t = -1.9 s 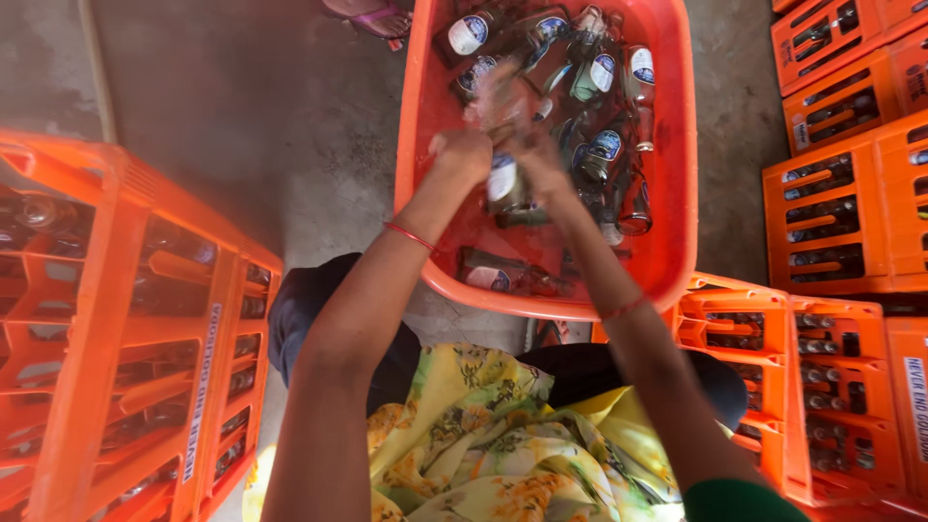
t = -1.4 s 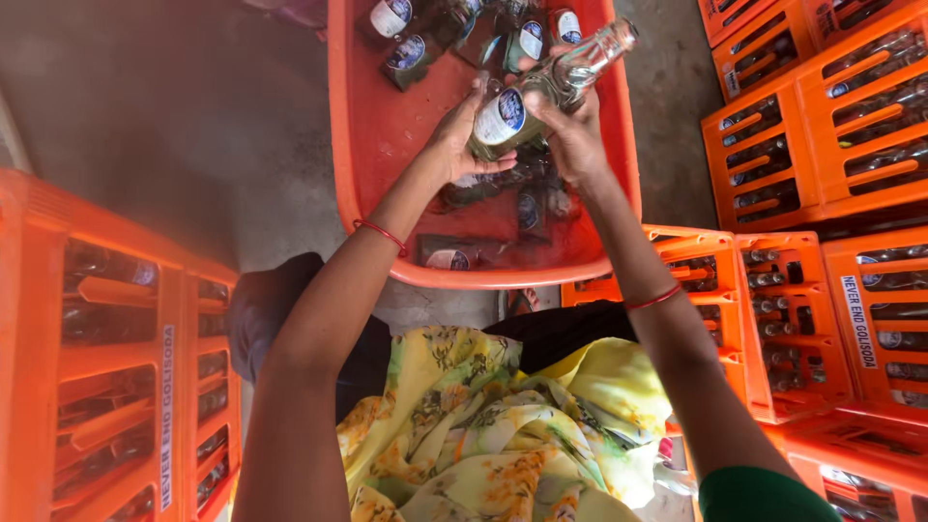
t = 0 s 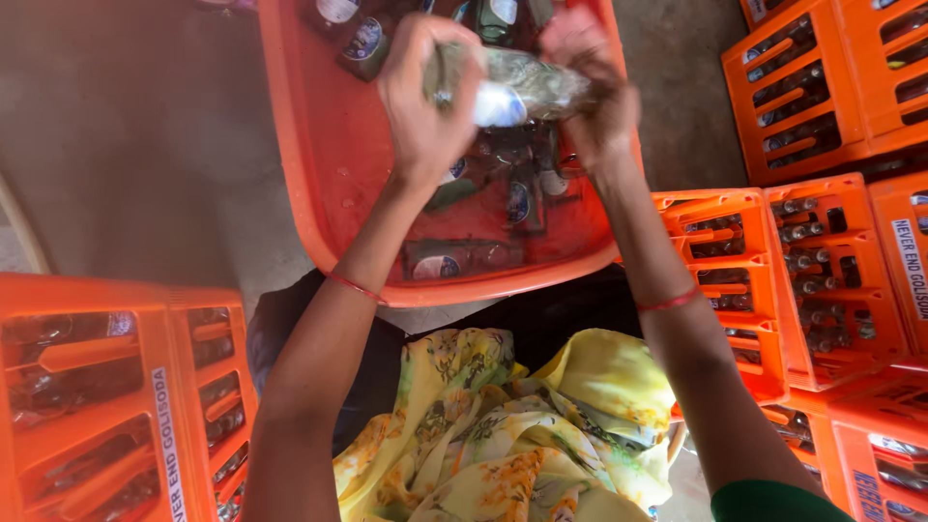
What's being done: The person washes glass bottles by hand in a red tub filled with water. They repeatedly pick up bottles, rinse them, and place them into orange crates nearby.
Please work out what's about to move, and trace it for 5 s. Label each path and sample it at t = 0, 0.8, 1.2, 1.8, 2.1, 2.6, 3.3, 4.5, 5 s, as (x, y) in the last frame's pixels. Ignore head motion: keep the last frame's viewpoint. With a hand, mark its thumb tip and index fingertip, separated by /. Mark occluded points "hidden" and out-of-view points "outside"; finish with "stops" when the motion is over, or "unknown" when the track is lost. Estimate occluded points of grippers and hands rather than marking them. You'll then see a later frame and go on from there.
clear glass soda bottle with blue and white label: (515, 87) (498, 112) (517, 115) (494, 123) (507, 112) (513, 134) (519, 118) (490, 98) (489, 94)
left hand: (472, 59)/(462, 52) (451, 58)/(448, 46) (472, 80)/(465, 62) (451, 71)/(448, 62) (482, 83)/(471, 59) (481, 128)/(474, 88) (473, 91)/(459, 94) (430, 47)/(416, 41) (387, 36)/(432, 70)
right hand: (591, 70)/(578, 22) (582, 86)/(551, 53) (586, 90)/(566, 64) (580, 93)/(557, 71) (582, 95)/(567, 60) (583, 100)/(558, 62) (610, 65)/(594, 61) (580, 84)/(569, 59) (597, 78)/(567, 60)

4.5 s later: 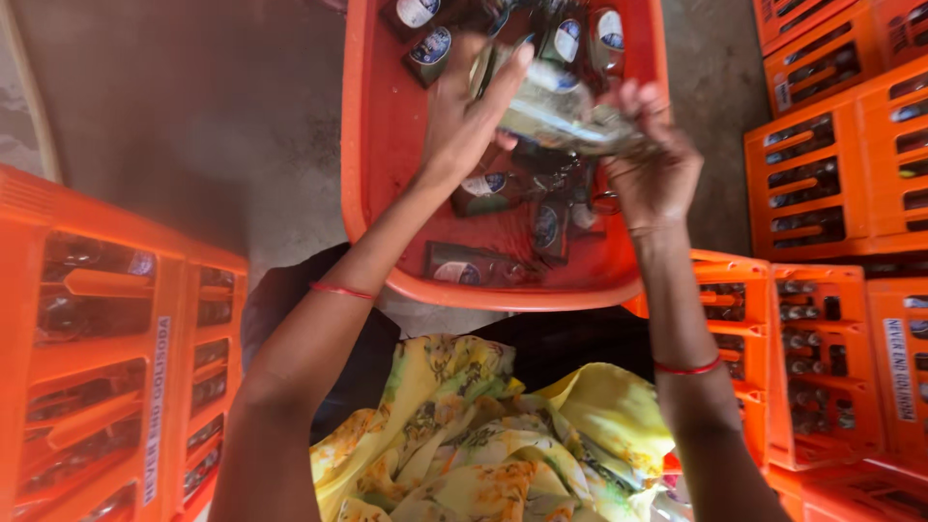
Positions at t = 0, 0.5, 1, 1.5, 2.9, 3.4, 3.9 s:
clear glass soda bottle with blue and white label: (558, 109) (555, 106) (672, 117) (696, 137) stops
left hand: (517, 49)/(500, 44) (475, 34)/(505, 75) (637, 138)/(616, 95) (502, 225)/(496, 188) (497, 206)/(500, 164) (495, 205)/(497, 167) (494, 207)/(492, 170)
right hand: (645, 112)/(638, 87) (660, 111)/(635, 89) (735, 98)/(695, 82) (739, 109)/(743, 93) (735, 108)/(743, 128) (731, 105)/(737, 133) (731, 106)/(733, 132)

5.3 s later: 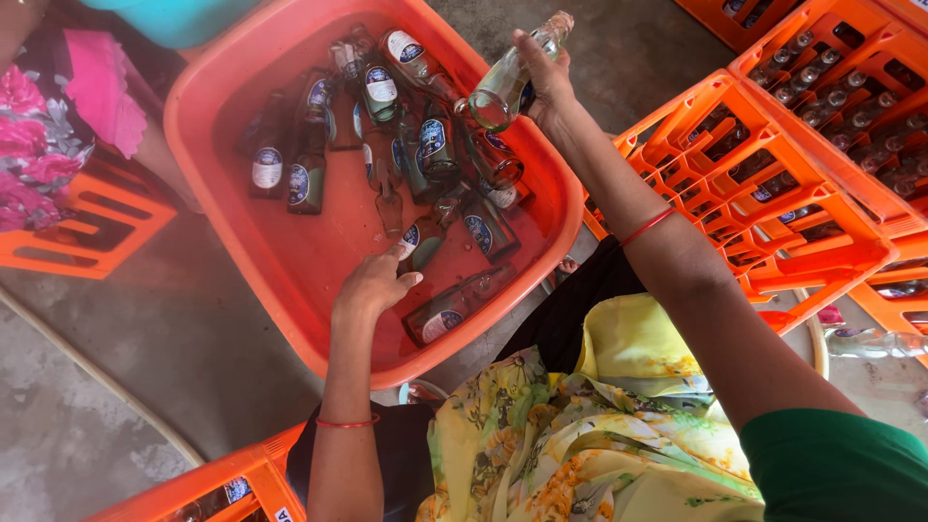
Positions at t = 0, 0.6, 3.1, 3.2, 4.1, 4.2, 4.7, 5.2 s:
clear glass soda bottle with blue and white label: (515, 75) (513, 75) (489, 135) (453, 179) (387, 262) (381, 273) (384, 280) (390, 273)
right hand: (518, 38)/(559, 44) (521, 33)/(548, 43) (478, 103)/(466, 111) (432, 161)/(426, 151) (355, 251)/(354, 237) (349, 266)/(349, 255) (361, 274)/(356, 263) (362, 265)/(357, 246)

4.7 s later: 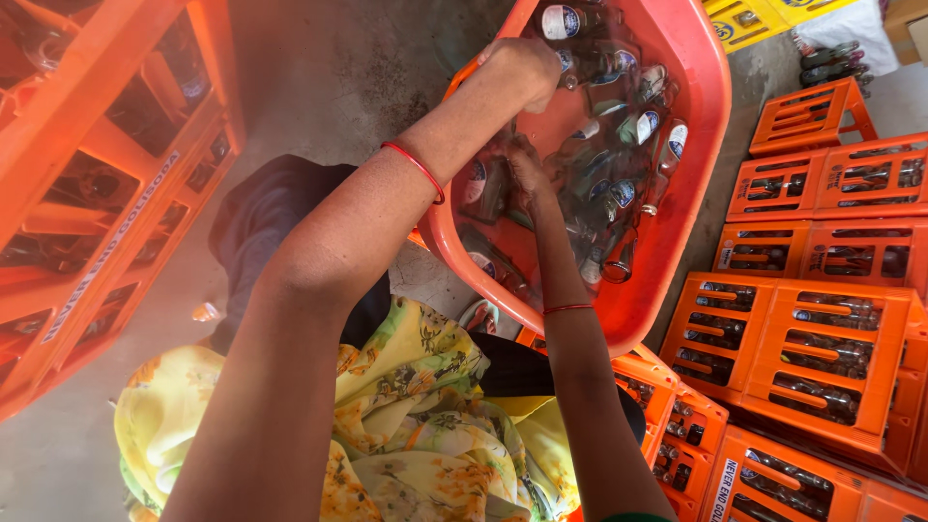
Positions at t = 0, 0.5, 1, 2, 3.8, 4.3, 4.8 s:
clear glass soda bottle with blue and white label: (490, 174) (490, 177) (493, 174) (647, 169) (617, 249) (729, 211) (726, 204)
left hand: (517, 98)/(523, 77) (513, 97)/(516, 89) (530, 109)/(538, 93) (550, 136)/(566, 105) unknown
right hand: (496, 150)/(499, 140) (501, 148)/(508, 133) (500, 140)/(508, 127) (664, 163)/(686, 121) (617, 214)/(613, 182) (768, 232)/(800, 182) (718, 193)/(707, 179)

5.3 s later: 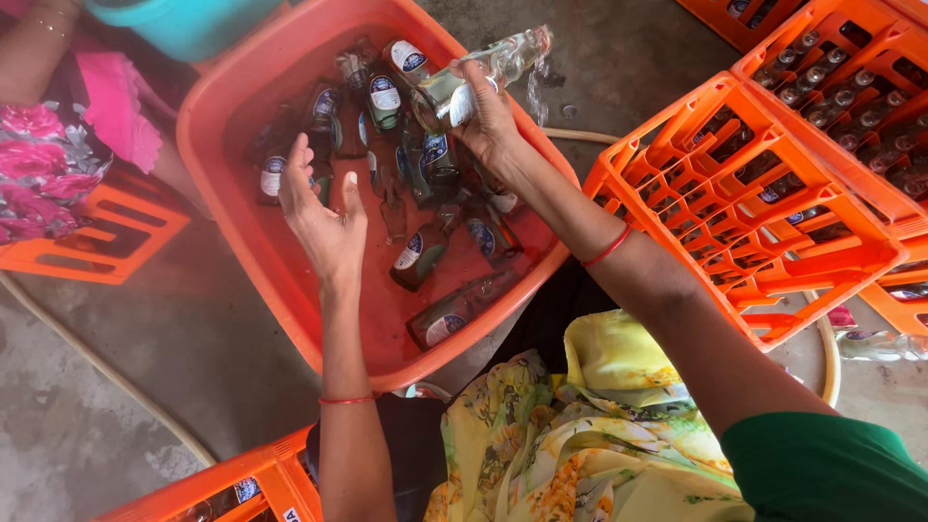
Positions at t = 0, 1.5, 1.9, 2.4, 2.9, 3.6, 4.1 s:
clear glass soda bottle with blue and white label: (486, 75) (472, 71) (471, 68) (476, 69) (409, 147) (402, 285) (395, 292)
left hand: (352, 181)/(302, 137) (350, 185)/(304, 143) (351, 187)/(307, 143) (353, 187)/(312, 144) (329, 187)/(280, 147) (384, 293)/(367, 279) (357, 276)/(349, 266)
right hand: (468, 64)/(455, 67) (471, 41)/(455, 51) (470, 40)/(455, 51) (476, 40)/(462, 49) (403, 143)/(396, 136) (373, 283)/(383, 262) (368, 296)/(376, 277)

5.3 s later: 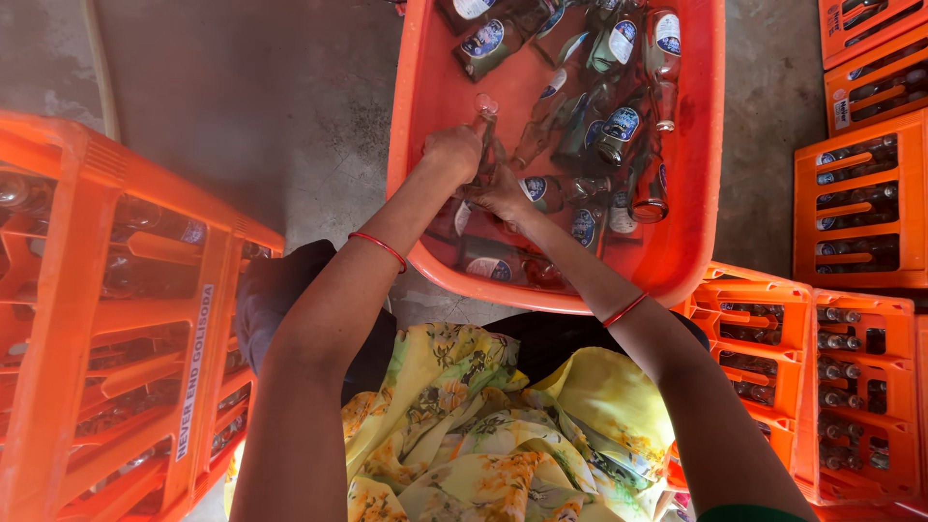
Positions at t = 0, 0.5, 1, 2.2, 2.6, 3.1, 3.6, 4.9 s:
clear glass soda bottle with blue and white label: (464, 188) (463, 191) (464, 203) (631, 170) (606, 134) (647, 143) (651, 145) (659, 140)
left hand: (460, 173)/(478, 118) (460, 173)/(471, 136) (474, 162)/(475, 124) (605, 97)/(597, 65) (593, 80)/(572, 46) (578, 93)/(545, 79) (561, 89)/(538, 86) (552, 89)/(564, 106)
right hand: (455, 194)/(488, 131) (458, 188)/(483, 141) (453, 186)/(455, 171) (592, 177)/(590, 88) (620, 205)/(646, 121) (667, 183)/(709, 134) (678, 185)/(726, 132) (682, 177)/(745, 117)

